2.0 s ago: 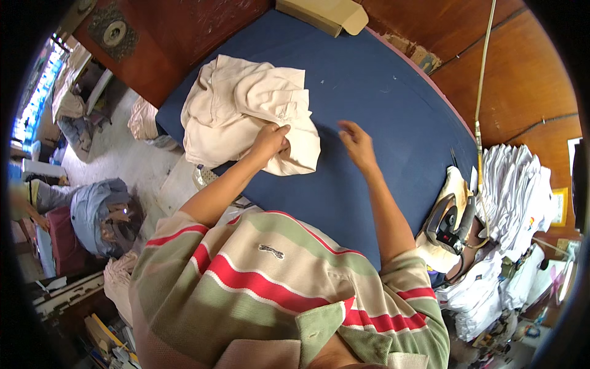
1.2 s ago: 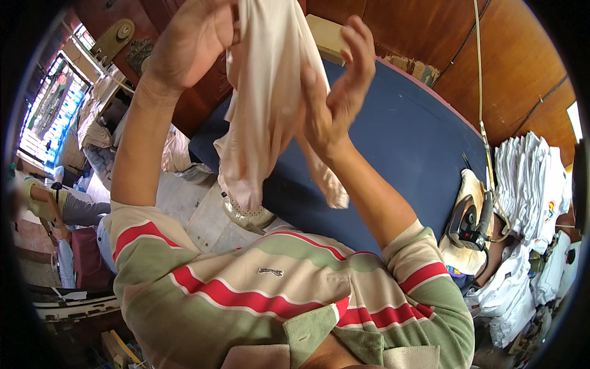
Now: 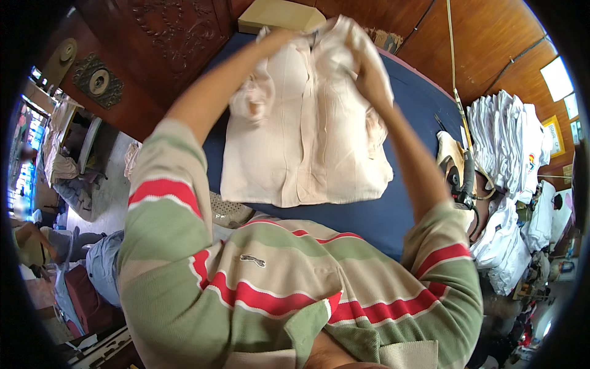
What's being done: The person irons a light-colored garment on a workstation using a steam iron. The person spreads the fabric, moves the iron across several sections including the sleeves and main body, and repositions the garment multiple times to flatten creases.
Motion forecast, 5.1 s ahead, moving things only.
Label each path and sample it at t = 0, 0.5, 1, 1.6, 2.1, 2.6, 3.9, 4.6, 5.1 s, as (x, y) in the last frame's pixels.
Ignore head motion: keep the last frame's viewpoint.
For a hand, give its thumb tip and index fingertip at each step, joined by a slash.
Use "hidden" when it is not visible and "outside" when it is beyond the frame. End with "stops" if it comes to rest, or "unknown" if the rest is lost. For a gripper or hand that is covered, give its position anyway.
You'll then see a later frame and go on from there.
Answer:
cream long-sleeved blouse: (307, 120) (308, 120) (312, 124) (313, 120) (324, 108) (344, 141) (476, 69) (308, 126) (301, 142)
left hand: (302, 42)/(294, 35) (227, 161)/(214, 148) (209, 152)/(206, 148) (203, 159)/(207, 146) (268, 130)/(266, 120) (269, 143)/(260, 136) unknown
right hand: (345, 64)/(352, 48) (378, 175)/(388, 171) (399, 173)/(404, 170) (416, 161)/(420, 149) (300, 172)/(286, 157) (488, 235)/(474, 228) (548, 140)/(544, 124) (393, 192)/(391, 189) (397, 196)/(393, 192)

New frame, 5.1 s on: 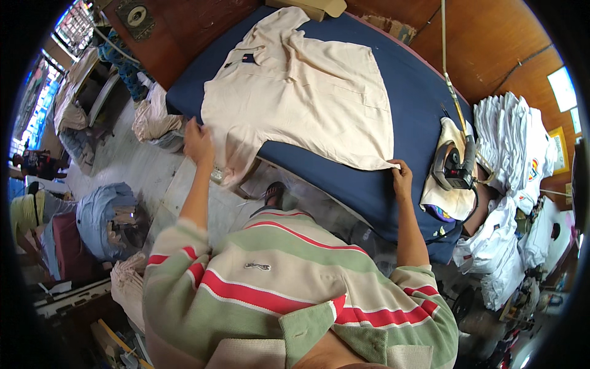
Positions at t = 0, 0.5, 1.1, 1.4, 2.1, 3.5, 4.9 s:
cream long-sleeved blouse: (304, 97) (305, 116) (314, 120) (315, 119) (318, 112) (316, 108) (313, 110)
left hand: (203, 132)/(192, 125) (213, 97)/(203, 87) (281, 30)/(276, 27) (285, 25)/(278, 22) (276, 45)/(277, 38) (262, 67)/(257, 67) (240, 57)/(236, 57)
right hand: (394, 167)/(390, 163) (398, 181)/(399, 172) (418, 90)/(422, 96) (416, 87)/(424, 90) (399, 92)/(408, 88) (396, 103)/(405, 97) (399, 106)/(406, 97)

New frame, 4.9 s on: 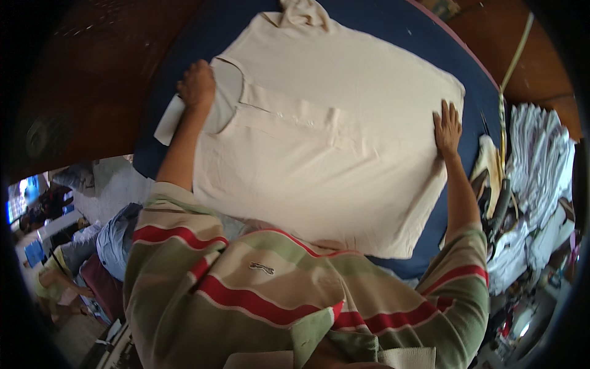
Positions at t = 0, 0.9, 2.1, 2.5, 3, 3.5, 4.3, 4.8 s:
cream long-sleeved blouse: (327, 134) (332, 137) (333, 132) (329, 126) (330, 121) (338, 130) (348, 128) (346, 122)
black steam iron with grey handle: (490, 201) (490, 201) (490, 201) (490, 201) (490, 201) (490, 201) (485, 211) (403, 74)
left hand: (210, 68)/(204, 68) (188, 164)/(179, 160) (246, 56)/(235, 40) (240, 39)/(229, 41) (239, 38)/(237, 28) (311, 64)/(318, 43) (352, 36)/(349, 32) (344, 35)/(341, 29)
right hand: (434, 114)/(444, 100) (412, 233)/(414, 236) (443, 132)/(449, 122) (357, 34)/(360, 25) (366, 36)/(370, 29) (443, 114)/(454, 100) (492, 194)/(500, 192) (395, 62)/(402, 53)

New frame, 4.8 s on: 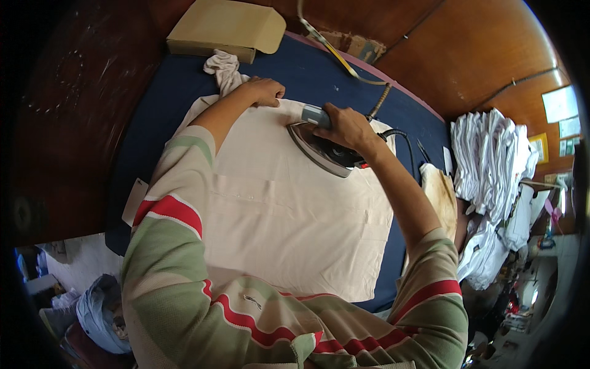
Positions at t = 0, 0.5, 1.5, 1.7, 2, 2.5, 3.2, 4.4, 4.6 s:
black steam iron with grey handle: (324, 146) (288, 107) (295, 106) (297, 103) (284, 127) (298, 110) (327, 142) (405, 155) (401, 149)
left hand: (277, 105)/(275, 99) (262, 94)/(261, 91) (263, 97)/(262, 93) (262, 96)/(261, 94) (275, 100)/(270, 96) (252, 95)/(250, 89) (274, 95)/(276, 86) unknown
right hand: (322, 129)/(329, 116) (288, 88)/(304, 85) (297, 91)/(316, 92) (291, 85)/(308, 86) (294, 124)/(312, 119) (294, 91)/(311, 93) (303, 130)/(319, 123) (400, 126)/(410, 132) (391, 122)/(400, 124)

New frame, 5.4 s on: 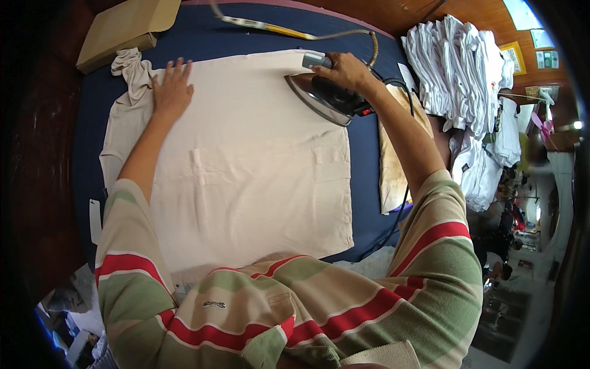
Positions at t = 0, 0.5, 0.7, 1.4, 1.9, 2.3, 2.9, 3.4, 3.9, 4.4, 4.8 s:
cream long-sleeved blouse: (230, 164) (230, 164) (230, 164) (230, 164) (237, 158) (241, 157) (246, 156) (238, 157) (236, 156) (235, 154) (242, 148)
black steam iron with grey handle: (327, 94) (293, 115) (307, 120) (333, 89) (334, 113) (335, 112) (411, 131) stops
left hand: (194, 88)/(195, 64) (332, 182)/(342, 170) (328, 186)/(336, 175) (336, 179)/(340, 158) (313, 61)/(323, 60) (318, 64)/(319, 63) (318, 64)/(319, 63) (312, 60)/(312, 56) (313, 56)/(313, 51) (317, 50)/(309, 48) (328, 94)/(335, 74)
right hand: (312, 72)/(326, 67) (270, 115)/(278, 95) (290, 116)/(292, 96) (326, 73)/(327, 61) (333, 110)/(333, 98) (329, 110)/(334, 99) (413, 117)/(419, 107) (414, 111)/(420, 107) stops

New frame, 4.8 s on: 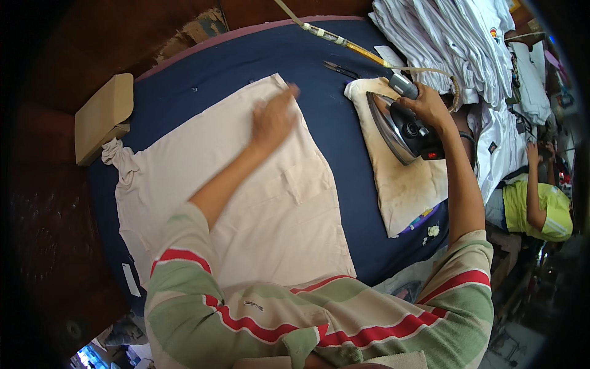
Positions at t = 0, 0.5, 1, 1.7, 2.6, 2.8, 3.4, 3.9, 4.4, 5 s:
cream long-sleeved blouse: (235, 196) (233, 210) (233, 210) (233, 210) (233, 210) (233, 210) (233, 210) (233, 210) (233, 210) (226, 214)
black steam iron with grey handle: (405, 125) (406, 124) (272, 115) (294, 81) (301, 96) (306, 93) (277, 105) (197, 175) (164, 199) (133, 196)
left hand: (294, 118)/(293, 94) (331, 212)/(339, 183) (197, 156)/(186, 137) unknown
right hand: (401, 102)/(409, 94) (400, 100)/(408, 88) (245, 104)/(258, 81) (267, 65)/(279, 51) (268, 73)/(286, 64) (276, 64)/(297, 56) (251, 91)/(260, 69) (173, 179)/(173, 155) (145, 209)/(142, 186) (107, 204)/(115, 183)

